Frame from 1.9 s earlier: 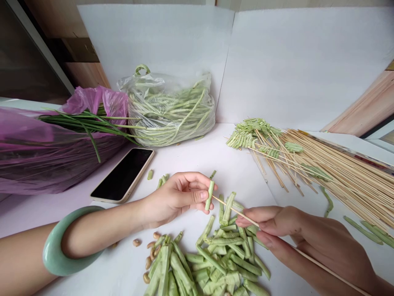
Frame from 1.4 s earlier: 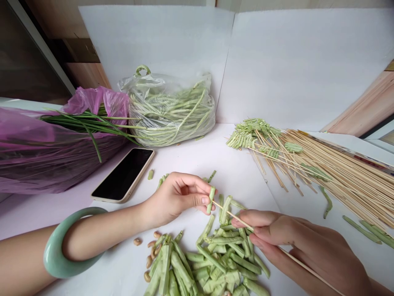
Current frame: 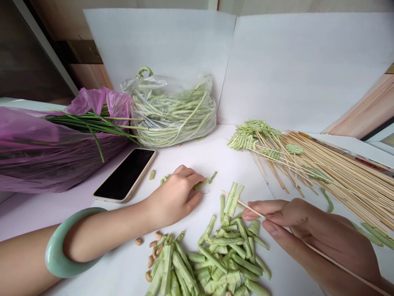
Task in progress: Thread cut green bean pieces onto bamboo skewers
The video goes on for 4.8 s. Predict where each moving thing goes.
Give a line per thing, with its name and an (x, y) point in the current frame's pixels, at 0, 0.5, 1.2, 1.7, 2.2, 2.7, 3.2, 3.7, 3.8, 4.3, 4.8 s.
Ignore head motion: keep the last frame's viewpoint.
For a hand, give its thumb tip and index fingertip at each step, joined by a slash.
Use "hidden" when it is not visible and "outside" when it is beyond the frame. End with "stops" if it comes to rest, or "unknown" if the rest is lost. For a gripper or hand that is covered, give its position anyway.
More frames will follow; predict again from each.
bamboo skewer: (300, 240) (291, 242) (285, 244) (277, 246) (271, 246) (271, 246) (300, 245) (301, 247) (301, 248) (298, 254) (289, 253)
long green bean piece: (236, 201) (231, 204) (229, 201) (227, 207) (225, 209) (222, 207) (228, 199) (228, 209) (228, 210) (227, 213) (226, 213)
cut green bean piece: (231, 198) (225, 201) (224, 199) (222, 203) (220, 204) (218, 204) (223, 196) (222, 206) stops
short thick green bean piece: (200, 185) (207, 180) (213, 185) (210, 189) (211, 194) (210, 195) (214, 190) (213, 201) (214, 202) stops
left hand: (199, 191)/(208, 183) (200, 183)/(210, 174) (216, 197)/(215, 189) (217, 203)/(208, 195) (218, 207)/(208, 200) (219, 210)/(208, 202) (214, 194)/(214, 190) (215, 205)/(212, 197) stops
right hand: (266, 221)/(272, 229) (259, 226)/(261, 233) (260, 230)/(256, 233) (256, 236)/(257, 240) (255, 232)/(254, 245) (247, 236)/(251, 244) (256, 223)/(263, 235) (257, 229)/(267, 239) (258, 231)/(269, 242) (260, 236)/(271, 250) (259, 240)/(269, 254)

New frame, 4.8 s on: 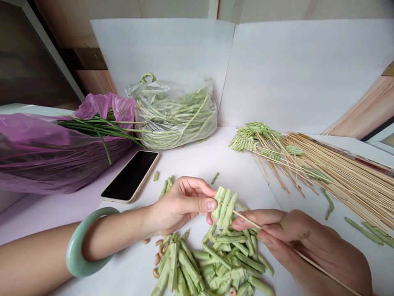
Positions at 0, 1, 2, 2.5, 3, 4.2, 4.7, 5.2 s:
bamboo skewer: (289, 247) (293, 217) (293, 213) (288, 222) (294, 204) (287, 207) stops
long green bean piece: (230, 211) (218, 189) (215, 189) (226, 202) (244, 187) (244, 194) stops
cut green bean piece: (224, 207) (214, 187) (211, 188) (221, 198) (238, 185) (239, 192) stops
short thick green bean piece: (219, 202) (209, 184) (206, 185) (215, 194) (233, 182) (233, 190) stops
slender green bean piece: hidden hidden hidden hidden hidden (203, 190) (206, 180) (206, 180)
left hand: (220, 205)/(217, 197) (218, 187)/(215, 191) (218, 190)/(212, 193) (225, 207)/(219, 199) (219, 196)/(222, 196) (210, 173)/(209, 177) (211, 177)/(212, 167) (212, 178)/(212, 171)
right hand: (262, 236)/(271, 248) (263, 211)/(269, 208) (263, 205)/(274, 212) (250, 212)/(265, 225) (271, 193)/(282, 204) (269, 200)/(273, 211) stops

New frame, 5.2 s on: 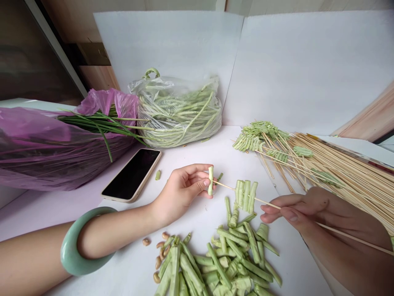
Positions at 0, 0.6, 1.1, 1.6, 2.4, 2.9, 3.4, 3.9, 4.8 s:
bamboo skewer: (302, 217) (303, 216) (306, 217) (309, 219) (302, 209) (315, 201) (310, 202) (305, 215) (302, 217)
long green bean piece: (252, 197) (254, 199) (252, 199) (250, 200) (251, 191) (263, 184) (262, 186) (253, 195) (252, 197)
cut green bean piece: (247, 196) (248, 198) (246, 197) (244, 199) (245, 189) (258, 183) (256, 185) (248, 193) (246, 196)
short thick green bean piece: (240, 193) (241, 194) (239, 195) (238, 195) (239, 186) (251, 178) (249, 181) (242, 190) (240, 193)
slender green bean piece: (211, 181) (211, 184) (212, 186) (214, 188) (230, 185) (242, 177) (240, 181) (232, 188) (231, 191)
left hand: (218, 179)/(216, 172) (217, 184)/(215, 178) (220, 187)/(218, 179) (221, 187)/(218, 179) (215, 181)/(214, 178) (191, 187)/(200, 176) (207, 184)/(214, 180) (215, 181)/(214, 177) (217, 186)/(214, 178)
right hand: (282, 209)/(284, 219) (285, 208)/(290, 223) (279, 208)/(293, 221) (277, 208)/(292, 218) (280, 198)/(294, 210) (296, 189)/(308, 203) (293, 196)/(306, 208) (280, 205)/(286, 215) (280, 209)/(286, 221)

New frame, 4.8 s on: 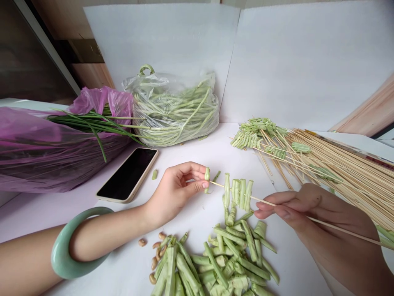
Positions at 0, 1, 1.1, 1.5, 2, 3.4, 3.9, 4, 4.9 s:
bamboo skewer: (299, 215) (300, 206) (308, 197) (312, 197) (310, 199) (296, 207) (297, 215) (298, 215) (308, 220)
long green bean piece: (249, 196) (249, 191) (260, 180) (260, 181) (258, 183) (247, 192) (248, 197) (247, 197) (249, 201)
cut green bean piece: (243, 194) (243, 190) (254, 177) (254, 178) (252, 181) (242, 191) (242, 195) (242, 195) (243, 199)
short thick green bean piece: (236, 192) (237, 187) (248, 174) (248, 174) (246, 177) (236, 188) (236, 192) (235, 192) (236, 197)
slender green bean piece: (227, 190) (227, 186) (239, 172) (239, 173) (237, 176) (227, 187) (226, 191) (226, 191) (226, 195)
cut green bean piece: (207, 180) (222, 181) (233, 168) (233, 168) (231, 171) (222, 183) (221, 186) (221, 187) (220, 190)
cut green bean piece: (225, 210) (225, 210) (225, 210) (225, 210) (219, 210) (207, 178) (207, 182) (208, 183) (211, 188)
left hand: (213, 184)/(210, 177) (216, 182)/(215, 181) (213, 183)/(215, 184) (209, 212)/(235, 208) (213, 210)/(225, 216) (213, 180)/(210, 176) (215, 188)/(207, 181) (215, 188)/(207, 181) (217, 192)/(210, 189)
right hand: (276, 207)/(282, 219) (277, 199)/(292, 210) (288, 187)/(301, 198) (292, 187)/(303, 198) (286, 188)/(298, 198) (273, 200)/(281, 210) (275, 205)/(288, 219) (275, 206)/(288, 219) (277, 210)/(290, 221)

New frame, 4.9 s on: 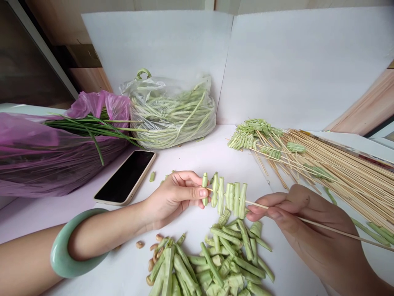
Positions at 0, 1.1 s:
bamboo skewer: (297, 217) (269, 165)
long green bean piece: (243, 201) (214, 165)
cut green bean piece: (237, 199) (210, 164)
short thick green bean piece: (230, 197) (204, 163)
slender green bean piece: (221, 195) (198, 164)
cut green bean piece: (215, 191) (193, 162)
cut green bean piece: (205, 188) (189, 162)
left hand: (212, 193)/(205, 189) (192, 162)/(190, 162)
right hand: (269, 208)/(280, 219) (333, 150)/(332, 167)

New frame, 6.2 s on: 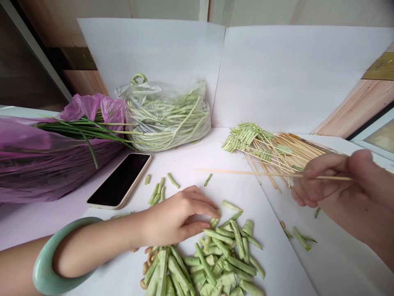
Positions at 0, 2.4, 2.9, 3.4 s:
bamboo skewer: (280, 174) hidden hidden (263, 195)
stubby green bean piece: (215, 220) (192, 178) (190, 174) (188, 170)
left hand: (214, 228)/(228, 228) (202, 189)/(196, 179) (200, 184)/(193, 178) (194, 180)/(191, 179)

